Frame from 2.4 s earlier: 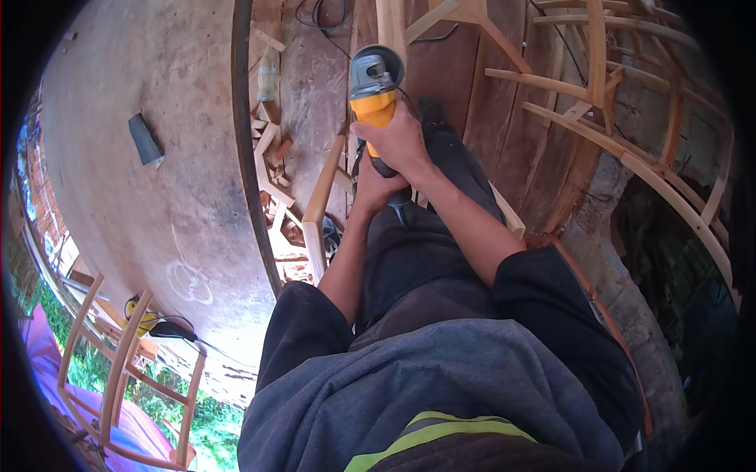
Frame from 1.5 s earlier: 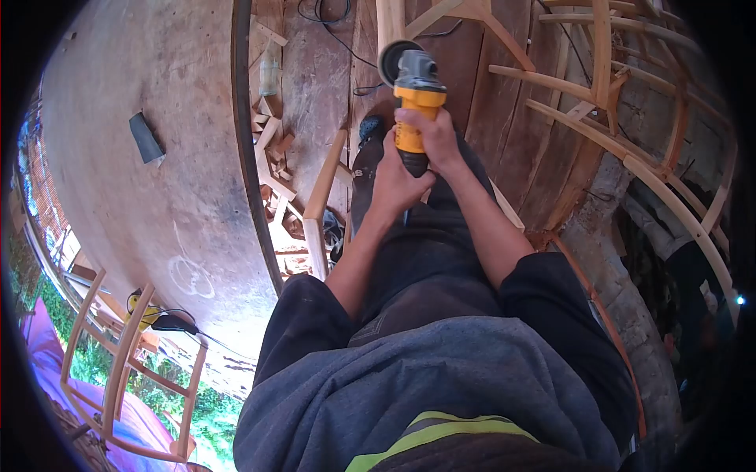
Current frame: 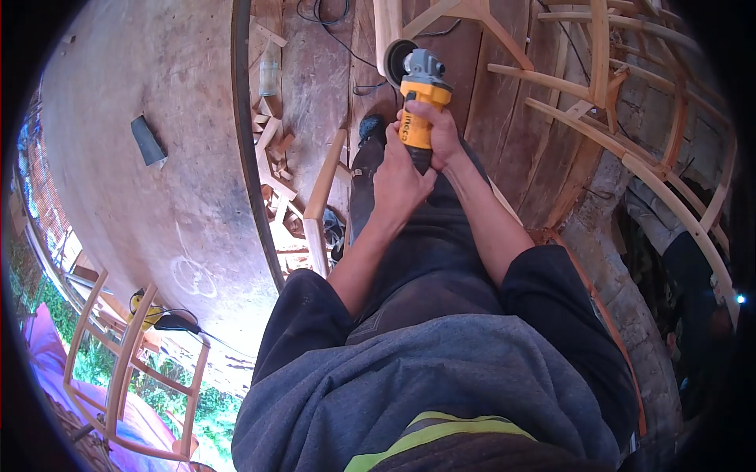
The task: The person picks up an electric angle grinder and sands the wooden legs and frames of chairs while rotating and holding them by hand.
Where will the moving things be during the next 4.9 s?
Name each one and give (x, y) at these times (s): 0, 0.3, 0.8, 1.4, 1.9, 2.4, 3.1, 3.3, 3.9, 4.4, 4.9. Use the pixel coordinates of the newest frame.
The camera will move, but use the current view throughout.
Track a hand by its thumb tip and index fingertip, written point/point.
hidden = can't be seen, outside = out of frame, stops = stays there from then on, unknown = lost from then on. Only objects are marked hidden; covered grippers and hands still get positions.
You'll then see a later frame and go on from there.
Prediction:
yellow and black angle grinder: (419, 110) (376, 100) (421, 94) (412, 86) (397, 77) (450, 82) (384, 64) (425, 71) (388, 73) (430, 87) (370, 89)
left hand: (432, 166)/(394, 124) (407, 164)/(376, 128) (431, 153)/(395, 106) (429, 150)/(389, 98) (423, 143)/(387, 103) (458, 139)/(423, 90) (418, 124)/(386, 94) (441, 130)/(404, 88) (420, 140)/(403, 112) (441, 148)/(408, 104) (418, 145)/(402, 127)
right hand: (413, 105)/(407, 102) (356, 115)/(375, 102) (411, 88)/(409, 86) (400, 81)/(398, 77) (377, 79)/(384, 71) (452, 71)/(438, 72) (364, 73)/(374, 64) (415, 67)/(413, 67) (372, 80)/(390, 71) (419, 85)/(417, 80) (356, 105)/(387, 85)

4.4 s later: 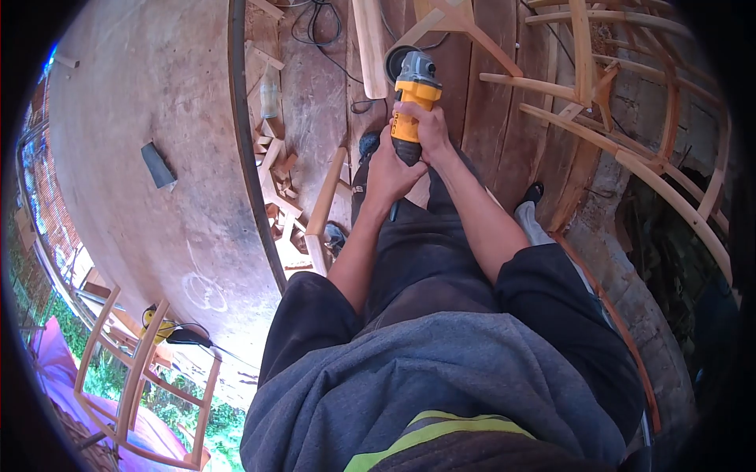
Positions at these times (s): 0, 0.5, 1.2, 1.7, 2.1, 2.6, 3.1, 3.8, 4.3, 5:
yellow and black angle grinder: (412, 106) (358, 112) (439, 130) (410, 125) (353, 119) (358, 119) (418, 103) (390, 98) (350, 93) (434, 82)
left hand: (426, 163)/(394, 124) (405, 161)/(391, 145) (445, 181)/(412, 140) (426, 181)/(388, 142) (395, 173)/(360, 141) (401, 174)/(368, 141) (431, 157)/(396, 113) (423, 152)/(378, 115) (400, 145)/(355, 114) (446, 138)/(410, 90)
right hand: (401, 106)/(400, 100) (345, 128)/(374, 107) (442, 124)/(428, 121) (406, 127)/(394, 124) (337, 132)/(367, 111) (343, 138)/(374, 118) (412, 98)/(405, 98) (375, 99)/(376, 94) (335, 107)/(357, 95) (430, 79)/(417, 80)

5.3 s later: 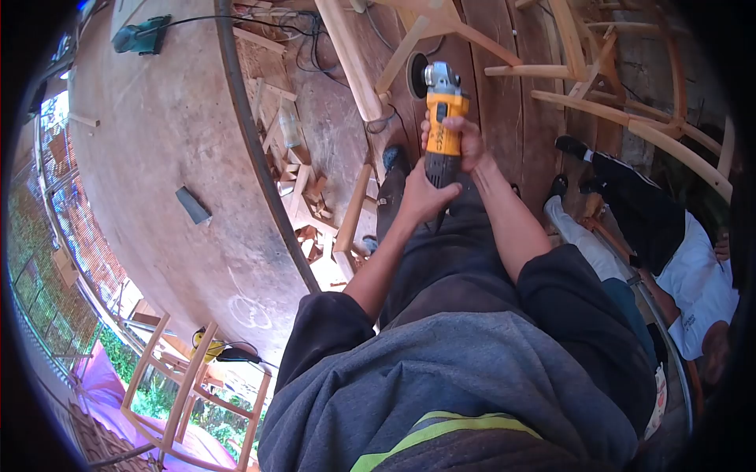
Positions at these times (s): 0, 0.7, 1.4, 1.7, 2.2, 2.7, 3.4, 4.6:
yellow and black angle grinder: (444, 123) (273, 240) (201, 189) (203, 190) (202, 193) (202, 191) (178, 208) (187, 205)
left hand: (459, 188)/(436, 161) (337, 270)/(329, 252) (238, 193)/(216, 203) (240, 189)/(214, 210) (229, 184)/(210, 204) (229, 181)/(212, 198) (398, 18)/(375, 10) (393, 43)/(357, 34)
right hand: (448, 122)/(430, 115) (271, 269)/(257, 243) (434, 118)/(434, 114) (410, 82)/(413, 79) (334, 37)/(347, 24) (339, 75)/(351, 47) (325, 18)/(317, 23) unknown

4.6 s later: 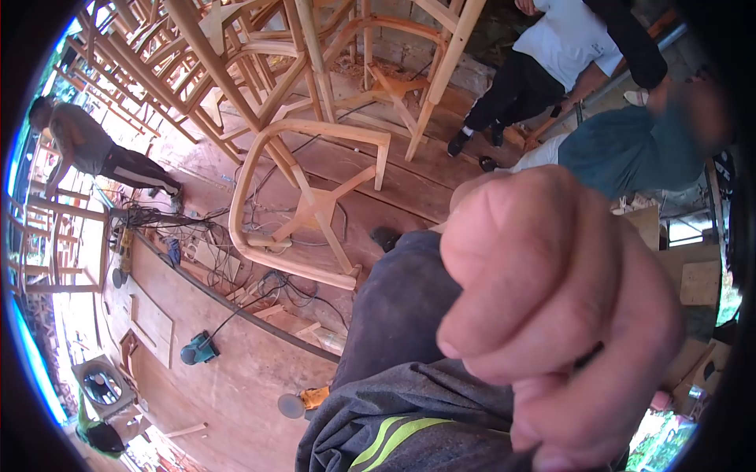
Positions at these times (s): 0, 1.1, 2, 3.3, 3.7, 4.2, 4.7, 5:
yellow and black angle grinder: (313, 399) (314, 396) (293, 250) (308, 249) (291, 246) (299, 248) (302, 248) (286, 244)
left hand: (317, 251)/(302, 263) (332, 378)/(329, 387) (328, 262)/(313, 258) (267, 335)/(257, 348) stops
right hand: (543, 441)/(527, 435) (327, 327)/(320, 326) (291, 230)/(296, 251) (305, 256)/(310, 253) (289, 253)/(295, 251) (298, 256)/(304, 253) (300, 255)/(305, 252) (285, 252)/(289, 249)

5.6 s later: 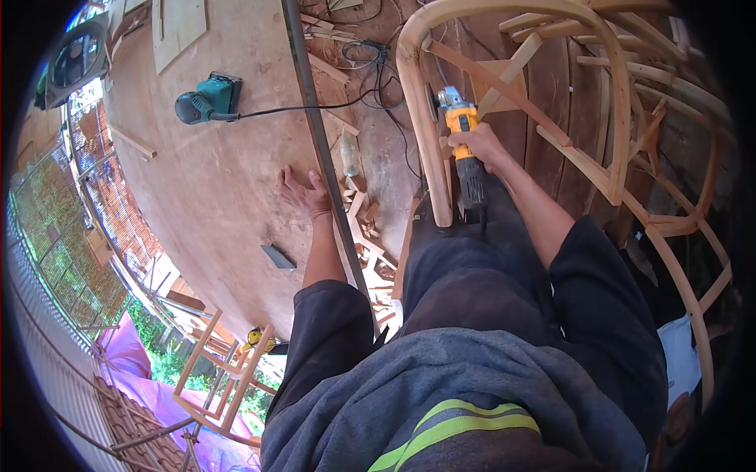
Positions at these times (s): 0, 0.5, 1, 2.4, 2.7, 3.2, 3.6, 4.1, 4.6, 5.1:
yellow and black angle grinder: (464, 137) (466, 149) (470, 194) (473, 209) (474, 220) (467, 192) (458, 153) (457, 138) (454, 122) (459, 119)
left hand: (315, 171)/(287, 167) (316, 170)/(288, 165) (315, 171)/(289, 168) (299, 161)/(273, 166) stops
right hand: (453, 141)/(457, 138) (454, 155)/(459, 149) (458, 202)/(464, 198) (462, 216)/(468, 211) (462, 228)/(469, 223) (457, 201)/(474, 189) (449, 159)/(466, 152) (443, 148)/(455, 140) (440, 130)/(449, 126) (446, 126)/(453, 126)

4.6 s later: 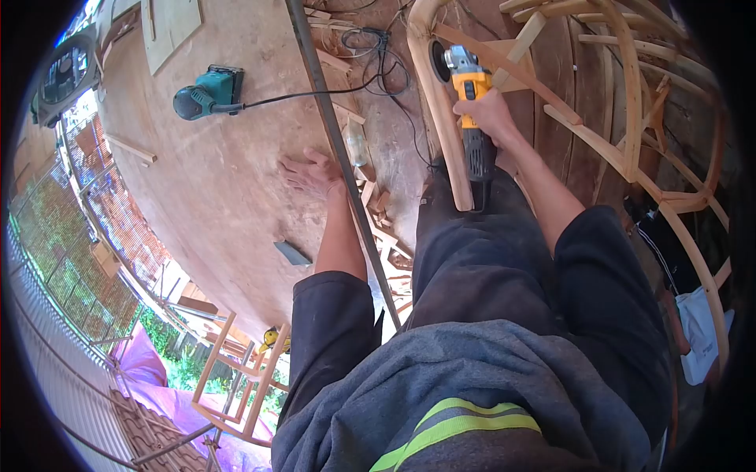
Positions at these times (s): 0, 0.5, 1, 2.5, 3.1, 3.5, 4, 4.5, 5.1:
yellow and black angle grinder: (472, 100) (477, 98) (481, 111) (497, 184) (505, 195) (508, 248) (380, 344) (316, 281) (329, 283)
left hand: (309, 149)/(281, 158) (307, 146)/(280, 154) (308, 149)/(283, 156) (307, 149)/(283, 157) (309, 151)/(284, 159) (345, 171)/(339, 163) (425, 354)/(422, 336) (351, 285)/(336, 283) (361, 288)/(343, 290)
right hand: (460, 109)/(467, 105) (465, 105)/(471, 105) (471, 118)/(474, 117) (488, 192)/(491, 180) (494, 204)/(494, 193) (527, 234)/(493, 227) (370, 357)/(366, 335) (484, 246)/(481, 242) (533, 229)/(532, 229)

